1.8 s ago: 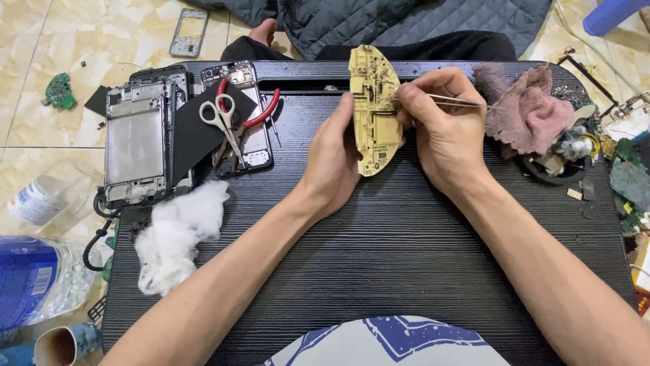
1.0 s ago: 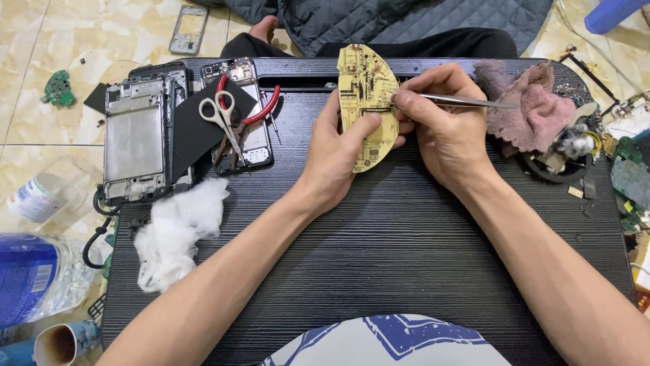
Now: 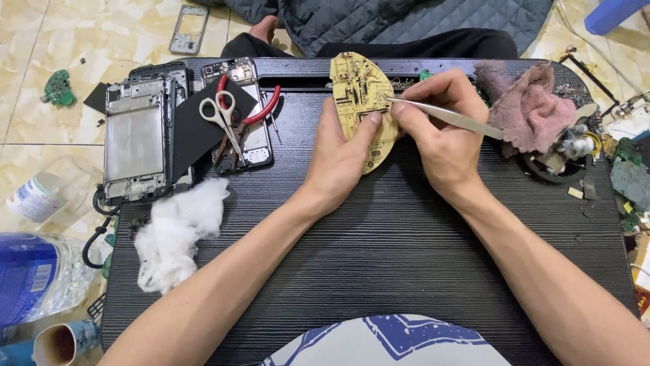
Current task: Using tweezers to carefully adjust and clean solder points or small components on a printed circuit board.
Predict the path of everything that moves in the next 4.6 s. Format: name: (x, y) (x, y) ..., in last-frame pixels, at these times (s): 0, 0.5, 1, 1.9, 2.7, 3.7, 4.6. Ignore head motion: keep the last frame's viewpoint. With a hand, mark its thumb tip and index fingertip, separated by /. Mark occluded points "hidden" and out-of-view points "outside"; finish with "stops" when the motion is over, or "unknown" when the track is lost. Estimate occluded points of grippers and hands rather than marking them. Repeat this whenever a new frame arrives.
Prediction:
metal tweezers: (445, 116) (427, 116) (409, 136) (424, 116) (415, 129) (435, 112) (425, 121)
left hand: (376, 119)/(364, 99) (375, 117)/(367, 103) (370, 120)/(365, 107) (379, 118)/(371, 105) stops
right hand: (397, 107)/(412, 99) (388, 116)/(401, 114) (374, 125)/(385, 126) (379, 108)/(396, 114) (373, 114)/(389, 124) (386, 104)/(402, 110) (382, 110)/(398, 119)

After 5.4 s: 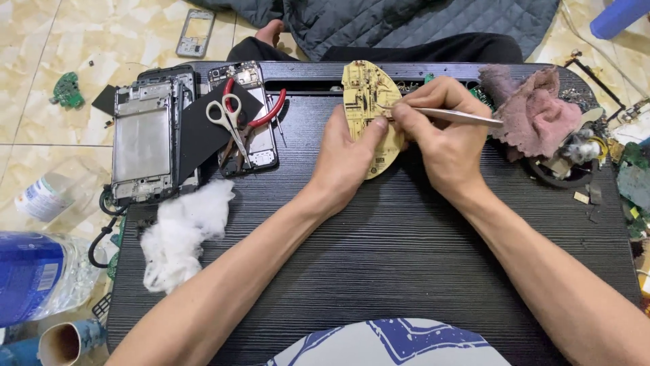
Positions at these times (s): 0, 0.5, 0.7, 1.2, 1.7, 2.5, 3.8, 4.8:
half-oval circuit board, yellow and green: (372, 116) (366, 116) (370, 115) (371, 116) (368, 117) (367, 114) (386, 98) (367, 103)
metal tweezers: (443, 115) (427, 117) (436, 111) (438, 115) (431, 117) (442, 113) (455, 102) (428, 116)
left hand: (381, 124)/(376, 111) (379, 127)/(369, 107) (379, 128)/(370, 106) (381, 129)/(373, 107) (378, 129)/(371, 106) (377, 125)/(367, 106) (408, 127)/(373, 100) (372, 110)/(357, 89)
right hand: (391, 106)/(408, 113) (384, 110)/(402, 113) (391, 104)/(406, 108) (391, 107)/(406, 111) (385, 110)/(403, 111) (390, 100)/(409, 106) (423, 87)/(420, 96) (390, 117)/(398, 109)

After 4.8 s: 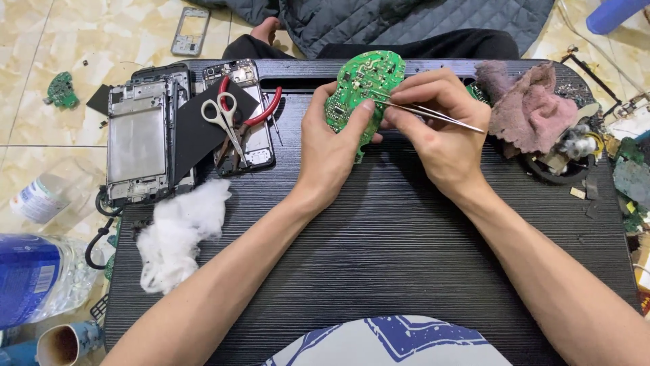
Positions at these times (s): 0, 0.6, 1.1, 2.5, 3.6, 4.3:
metal tweezers: (427, 112) (430, 110) (427, 109) (433, 113) (430, 104) (413, 113)
left hand: (370, 106)/(355, 85) (371, 105)/(373, 94) (371, 107)/(372, 96) (376, 111)/(379, 100) (368, 107)/(376, 101) (372, 102)/(367, 94)
right hand: (388, 113)/(396, 105) (393, 111)/(418, 106) (392, 111)/(418, 104) (397, 110)/(423, 115) (399, 105)/(420, 105) (383, 113)/(406, 117)

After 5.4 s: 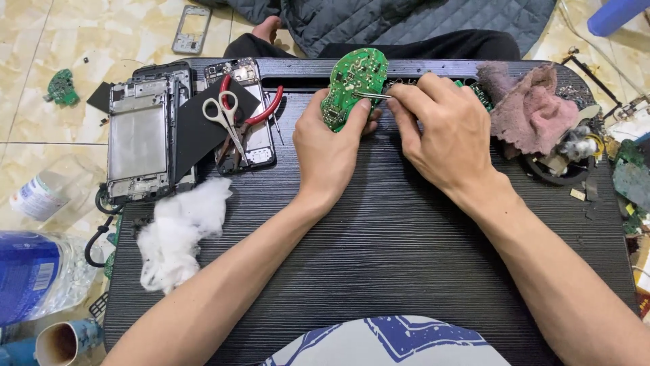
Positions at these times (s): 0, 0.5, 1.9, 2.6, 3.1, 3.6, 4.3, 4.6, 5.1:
metal tweezers: (406, 101) (405, 101) (405, 103) (406, 105) (405, 112) (401, 115) (409, 109) (406, 107) (405, 112)
left hand: (365, 106)/(357, 93) (369, 109)/(359, 94) (348, 91)/(350, 88) (350, 93)/(360, 92) (349, 92)/(356, 90) (338, 93)/(339, 88) (338, 93)/(344, 88) (346, 92)/(349, 84) (351, 94)/(345, 84)
right hand: (393, 99)/(393, 90) (395, 97)/(397, 92) (394, 96)/(404, 104) (392, 96)/(401, 102) (389, 106)/(396, 115) (379, 105)/(388, 122) (391, 101)/(394, 110) (385, 99)/(394, 105) (386, 104)/(395, 112)

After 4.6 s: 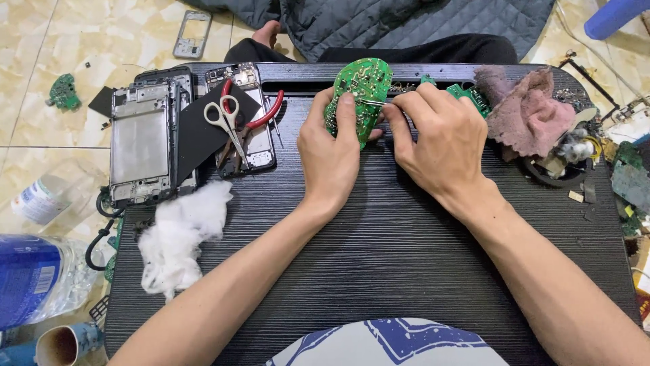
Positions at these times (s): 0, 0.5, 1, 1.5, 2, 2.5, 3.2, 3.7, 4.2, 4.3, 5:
left hand: (346, 94)/(349, 87) (351, 96)/(345, 87) (345, 98)/(345, 89) (351, 94)/(347, 84) (350, 95)/(351, 85) (344, 95)/(345, 91) (350, 95)/(356, 86) (354, 94)/(362, 86) (356, 92)/(361, 87) (350, 93)/(358, 89) (367, 95)/(360, 93)
right hand: (385, 101)/(394, 107) (386, 106)/(396, 114) (386, 106)/(393, 115) (389, 103)/(396, 105) (385, 110)/(397, 126) (385, 102)/(389, 129) (392, 107)/(398, 115) (396, 106)/(402, 112) (393, 107)/(402, 116) stops

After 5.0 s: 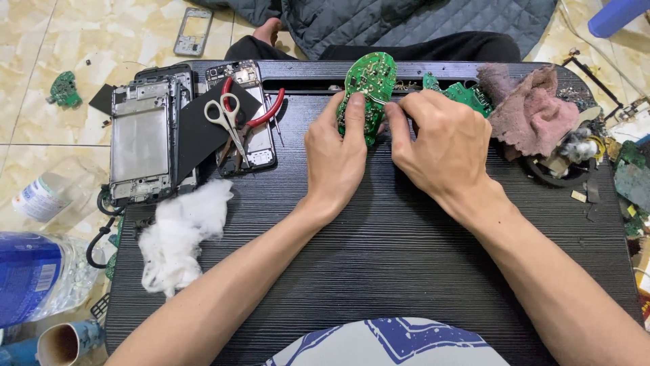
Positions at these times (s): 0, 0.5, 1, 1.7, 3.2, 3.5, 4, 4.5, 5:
left hand: (368, 93)/(361, 91) (360, 97)/(368, 97) (344, 96)/(357, 90) (352, 97)/(359, 90) (355, 92)/(364, 93) (355, 92)/(362, 92) (358, 94)/(364, 92) (357, 97)/(365, 96) (352, 97)/(359, 94)

